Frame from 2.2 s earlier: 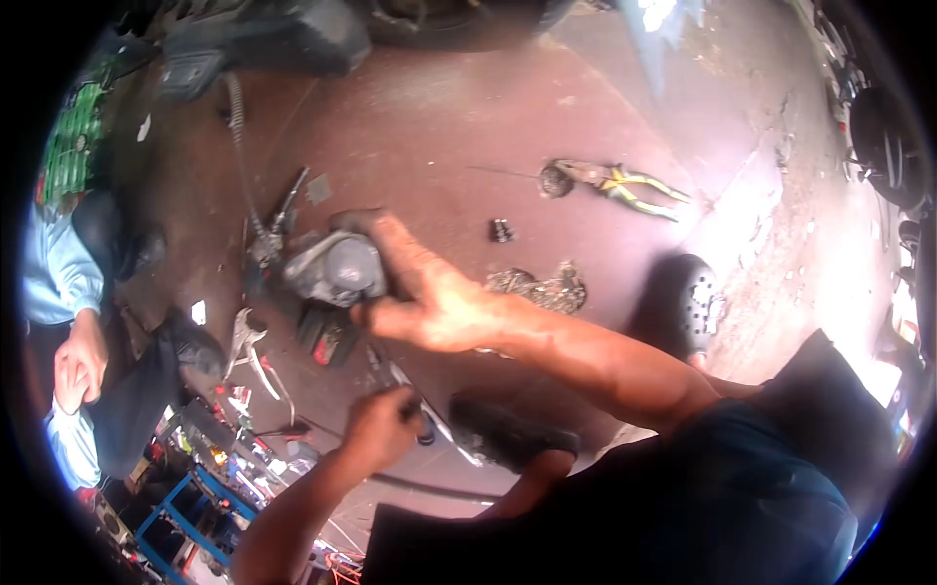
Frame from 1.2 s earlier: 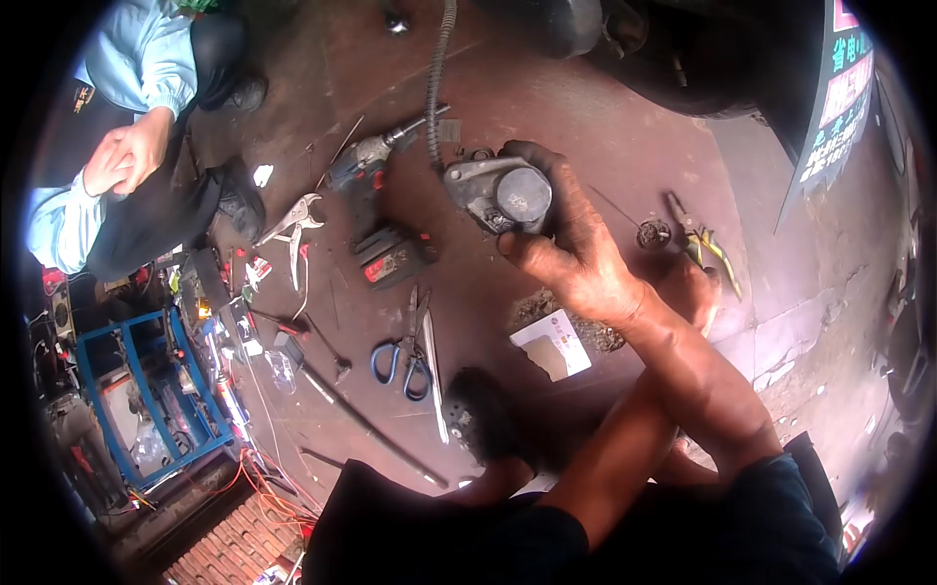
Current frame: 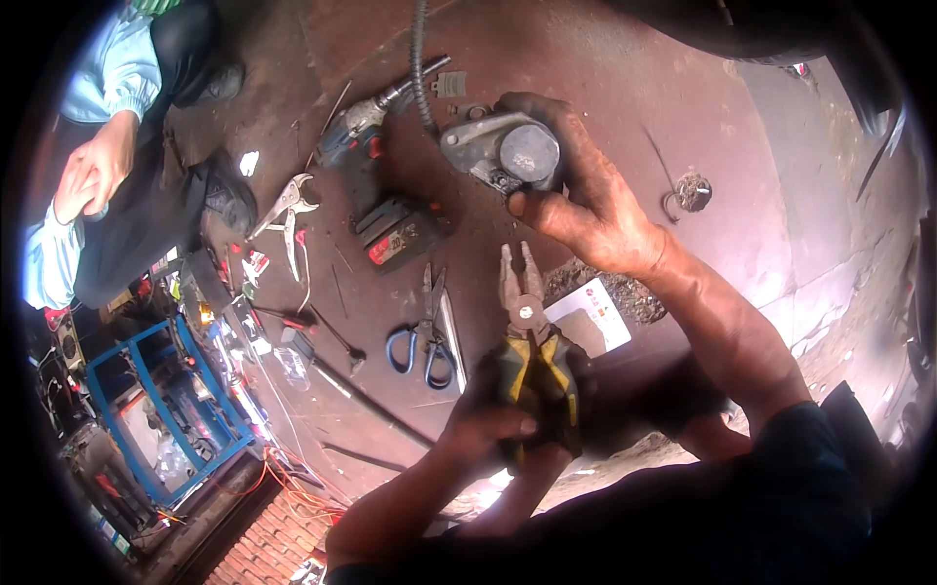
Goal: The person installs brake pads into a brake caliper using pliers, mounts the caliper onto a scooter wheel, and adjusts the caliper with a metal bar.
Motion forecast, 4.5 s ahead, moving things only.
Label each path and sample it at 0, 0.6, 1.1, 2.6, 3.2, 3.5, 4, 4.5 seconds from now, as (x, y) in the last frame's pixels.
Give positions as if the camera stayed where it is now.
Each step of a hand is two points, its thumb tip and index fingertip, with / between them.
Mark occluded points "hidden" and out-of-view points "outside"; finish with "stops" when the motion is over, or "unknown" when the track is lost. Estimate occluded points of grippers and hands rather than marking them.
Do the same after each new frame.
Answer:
grey metal brake caliper: (505, 152) (517, 148) (530, 152) (525, 147) (529, 151) (526, 151) (525, 155) (513, 162)
yellow and green handled pliers: (533, 344) (503, 310) (500, 309) (485, 294) (482, 319) (512, 311) (504, 300) (484, 295)
left hand: (530, 429)/(559, 350) (463, 437)/(511, 354) (443, 380)/(507, 342) (412, 370)/(496, 322) (472, 417)/(505, 363) (488, 410)/(517, 334) (462, 401)/(501, 319) (397, 373)/(516, 297)
right hand: (522, 204)/(513, 104) (545, 203)/(526, 100) (558, 202)/(543, 97) (560, 194)/(527, 101) (555, 200)/(536, 102) (555, 204)/(532, 101) (549, 199)/(527, 98) (554, 192)/(521, 104)

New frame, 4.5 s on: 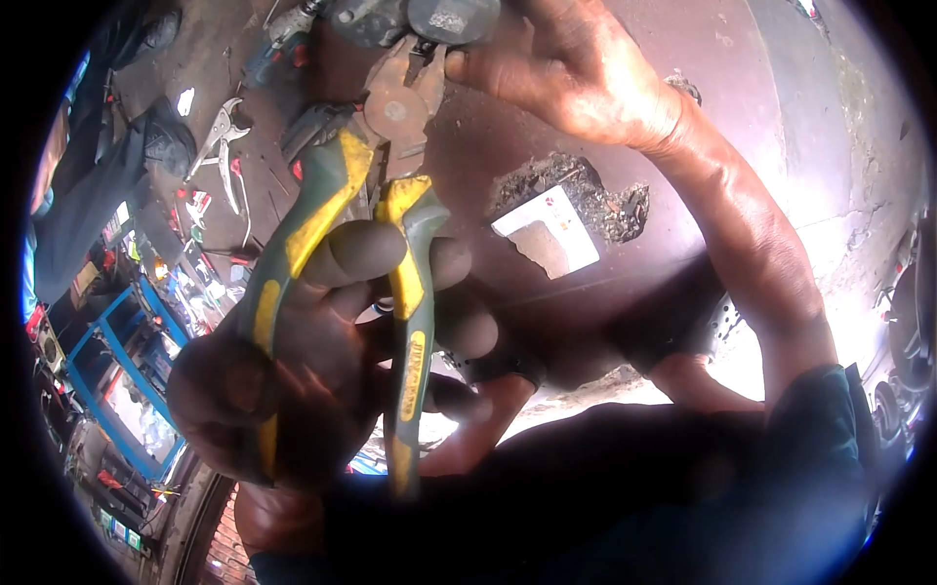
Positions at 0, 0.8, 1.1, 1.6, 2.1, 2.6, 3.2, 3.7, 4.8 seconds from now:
grey metal brake caliper: (420, 19) (429, 29) (430, 32) (435, 31) (441, 32) (444, 27) (440, 12) (453, 21) (450, 19)
yellow and green handled pliers: (373, 197) (381, 192) (390, 194) (402, 190) (409, 183) (411, 185) (426, 208) (424, 252) (421, 233)
left hand: (208, 327)/(411, 196) (239, 357)/(402, 233) (270, 362)/(426, 236) (321, 373)/(443, 224) (308, 373)/(434, 227) (335, 361)/(437, 219) (409, 372)/(461, 228) (427, 322)/(430, 288) (411, 261)/(397, 241)
right hand: (486, 60)/outside (475, 65)/outside (477, 68)/outside (485, 60)/outside (485, 71)/outside (492, 67)/outside (467, 77)/outside (464, 90)/outside (458, 83)/outside

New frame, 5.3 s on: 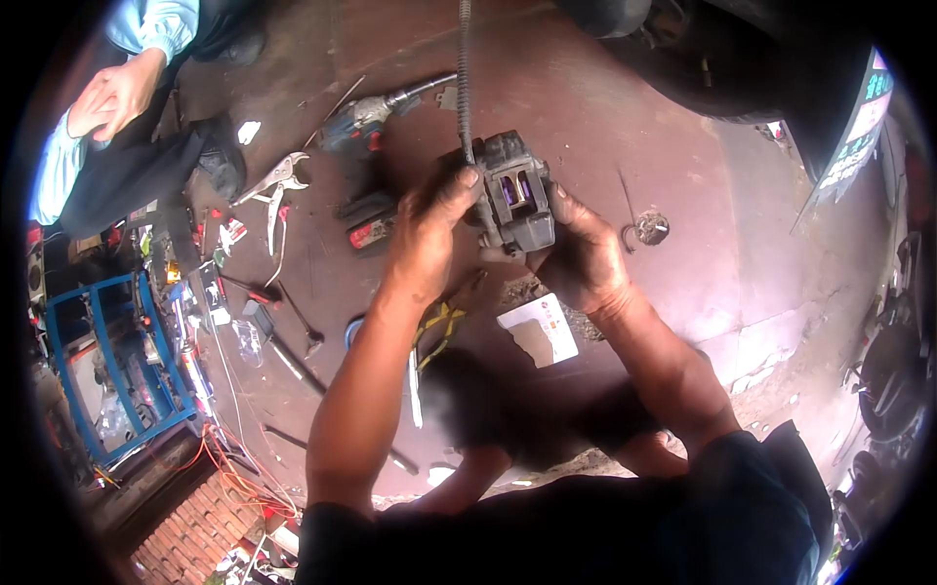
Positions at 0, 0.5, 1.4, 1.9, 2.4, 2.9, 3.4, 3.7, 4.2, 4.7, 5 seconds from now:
grey metal brake caliper: (511, 195) (525, 192) (389, 132) (631, 162) (665, 139) (661, 107) (655, 100) (663, 85) (660, 85) (663, 82) (667, 79)
left hand: (471, 168)/(489, 154) (502, 154)/(501, 144) (274, 97)/(402, 48) (640, 163)/(613, 147) (648, 139)/(645, 117) (659, 127)/(658, 109) (673, 92)/(663, 75) (683, 100)/(674, 64) (669, 111)/(643, 61) (671, 113)/(645, 61) (681, 103)/(655, 52)
right hand: (571, 177)/(507, 171) (563, 178)/(555, 162) (541, 216)/(550, 167) (672, 141)/(628, 167) (698, 123)/(671, 119) (700, 116)/(658, 95) (678, 100)/(653, 90) (695, 86)/(658, 69) (693, 85)/(661, 66) (702, 83)/(669, 58) (705, 76)/(671, 52)

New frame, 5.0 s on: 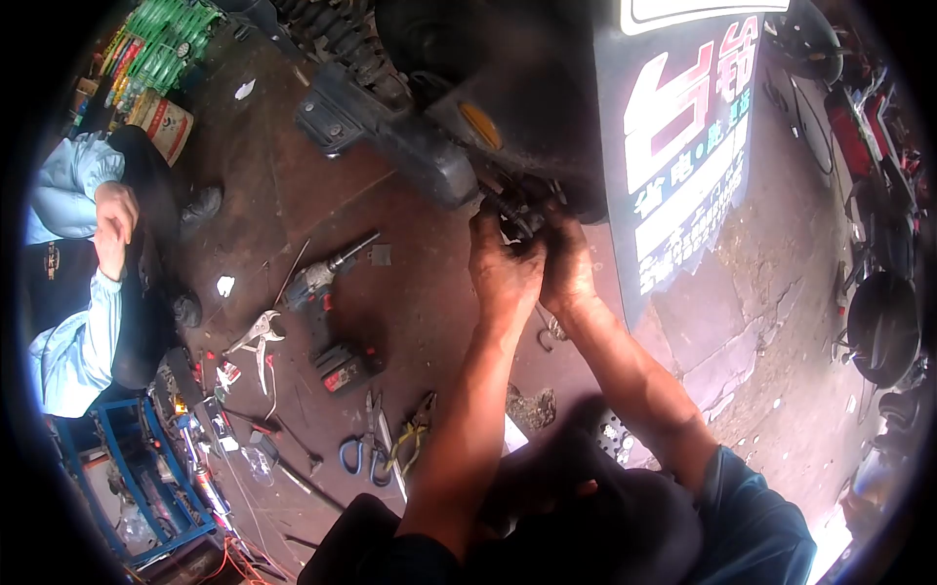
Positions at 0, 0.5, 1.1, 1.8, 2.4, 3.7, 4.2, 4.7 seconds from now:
grey metal brake caliper: (521, 216) (522, 211) (517, 204) (516, 209) (519, 200) (524, 202) (525, 192) (529, 195)
left hand: (539, 231)/(506, 195) (538, 219)/(511, 197) (537, 213)/(514, 193) (520, 231)/(501, 208) (502, 317)/(494, 305) (530, 220)/(505, 199) (523, 195)/(507, 193) (532, 199)/(508, 186)
right hand: (550, 204)/(524, 185) (552, 198)/(531, 192) (557, 194)/(529, 187) (538, 181)/(520, 174) (534, 168)/(515, 162) (552, 169)/(511, 168) stops

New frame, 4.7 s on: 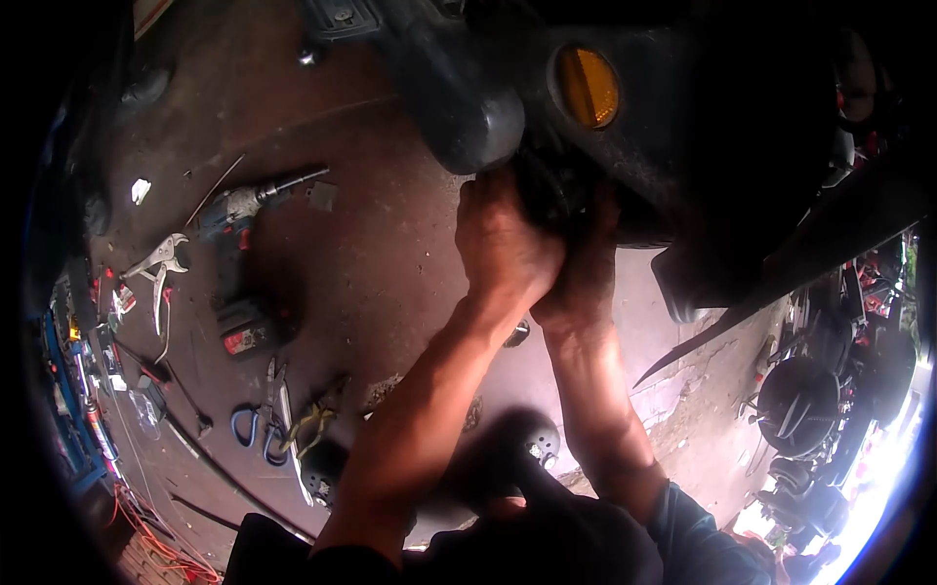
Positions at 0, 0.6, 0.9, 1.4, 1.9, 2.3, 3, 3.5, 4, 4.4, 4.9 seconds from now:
left hand: (553, 195)/(532, 169) (550, 194)/(530, 173) (546, 196)/(525, 166) (544, 201)/(524, 164) (543, 178)/(527, 177) (544, 195)/(524, 170) (577, 215)/(533, 172) (579, 208)/(530, 173) (563, 204)/(555, 189) (559, 199)/(539, 174) (563, 201)/(540, 167)

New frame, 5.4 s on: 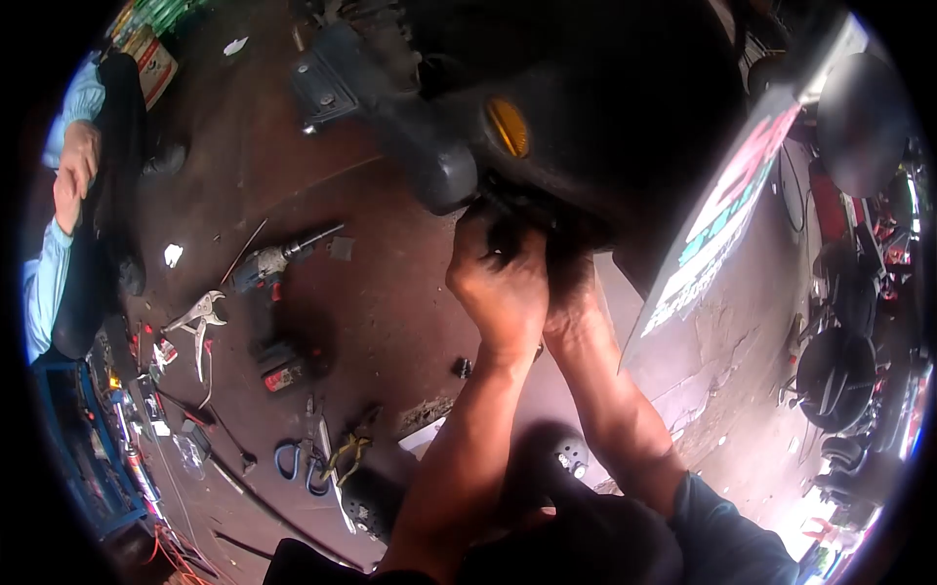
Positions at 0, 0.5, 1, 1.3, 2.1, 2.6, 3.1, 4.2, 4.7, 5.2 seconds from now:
grey metal brake caliper: (523, 227) (523, 225) (517, 224) (513, 219) (527, 224) (520, 224) (517, 228) (514, 284) (473, 306) (398, 344)
left hand: (521, 225)/(509, 206) (545, 221)/(517, 200) (535, 212)/(526, 203) (536, 201)/(530, 197) (541, 226)/(533, 215) (543, 232)/(501, 196) (533, 209)/(505, 188) (520, 276)/(492, 264) (477, 321)/(453, 278) (348, 335)/(428, 308)
right hand: (565, 196)/(528, 176) (566, 201)/(529, 180) (564, 207)/(528, 187) (557, 205)/(521, 186) (559, 202)/(525, 184) (556, 198)/(524, 182) (569, 199)/(516, 190) (545, 255)/(495, 271) (495, 295)/(466, 349) (406, 268)/(381, 283)

